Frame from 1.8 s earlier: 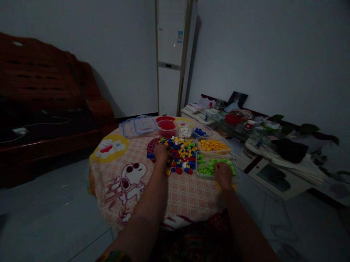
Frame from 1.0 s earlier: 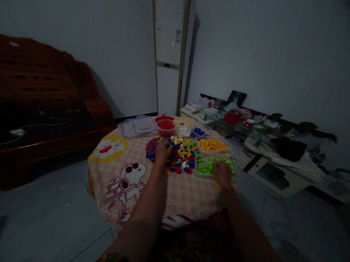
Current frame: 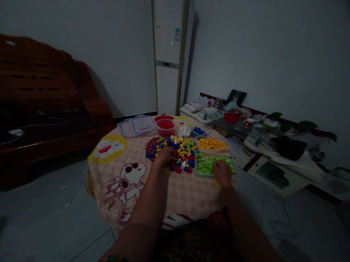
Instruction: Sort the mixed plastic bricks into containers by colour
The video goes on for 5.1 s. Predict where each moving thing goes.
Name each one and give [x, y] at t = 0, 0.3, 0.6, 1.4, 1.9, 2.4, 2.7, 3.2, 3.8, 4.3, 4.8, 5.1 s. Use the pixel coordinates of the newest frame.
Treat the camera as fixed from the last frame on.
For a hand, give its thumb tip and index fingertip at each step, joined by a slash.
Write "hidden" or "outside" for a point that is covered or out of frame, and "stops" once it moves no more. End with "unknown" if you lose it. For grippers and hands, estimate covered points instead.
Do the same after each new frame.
green plastic brick: hidden hidden hidden hidden hidden hidden hidden [178, 155] [198, 154] hidden hidden hidden
left hand: [175, 159]/[175, 159] [171, 154]/[173, 153] [167, 149]/[168, 144] [177, 161]/[178, 163] [189, 155]/[191, 154] [181, 154]/[183, 154] [175, 160]/[176, 158] [176, 157]/[178, 155] [195, 158]/[197, 156] [170, 156]/[170, 158] [169, 166]/[173, 164] [172, 160]/[174, 159]

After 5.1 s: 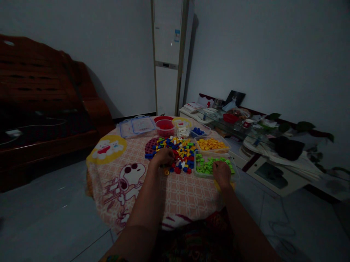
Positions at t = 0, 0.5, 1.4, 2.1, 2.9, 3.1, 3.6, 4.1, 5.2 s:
green plastic brick: [173, 158] [198, 155] hidden hidden hidden hidden hidden hidden hidden
left hand: [171, 161]/[174, 160] [195, 160]/[198, 158] [164, 160]/[164, 158] [170, 152]/[172, 152] [170, 157]/[171, 156] [162, 165]/[163, 162] [165, 165]/[168, 162] [169, 152]/[172, 150] [171, 151]/[172, 151]

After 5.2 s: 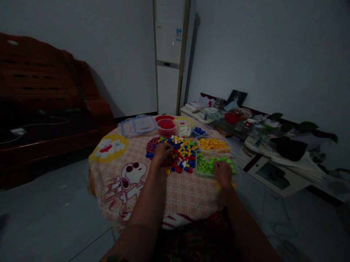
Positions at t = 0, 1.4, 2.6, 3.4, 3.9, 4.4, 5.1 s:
green plastic brick: hidden hidden hidden [173, 150] [201, 156] hidden hidden
left hand: [172, 150]/[174, 150] [185, 152]/[187, 151] [173, 156]/[175, 153] [175, 152]/[177, 151] [197, 159]/[202, 155] [180, 154]/[182, 154] [179, 156]/[181, 153]

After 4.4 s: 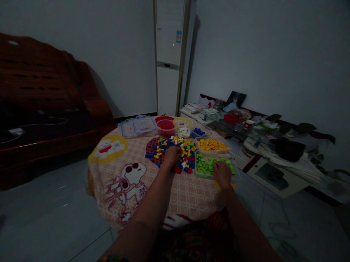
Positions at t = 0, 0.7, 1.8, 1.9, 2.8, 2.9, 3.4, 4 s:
left hand: [179, 155]/[182, 155] [179, 156]/[181, 153] [182, 153]/[180, 153] [182, 153]/[179, 153] [199, 158]/[201, 155] [197, 157]/[199, 154] [177, 152]/[178, 151] [184, 154]/[186, 153]

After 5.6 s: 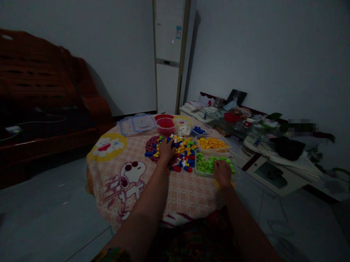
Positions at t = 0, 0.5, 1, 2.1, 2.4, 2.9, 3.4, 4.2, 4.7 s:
green plastic brick: [161, 138] [161, 138] [161, 138] [199, 154] hidden hidden hidden hidden hidden
left hand: [173, 148]/[172, 140] [173, 147]/[172, 148] [163, 146]/[164, 144] [197, 155]/[200, 151] [185, 148]/[188, 145] [161, 146]/[163, 143] unknown

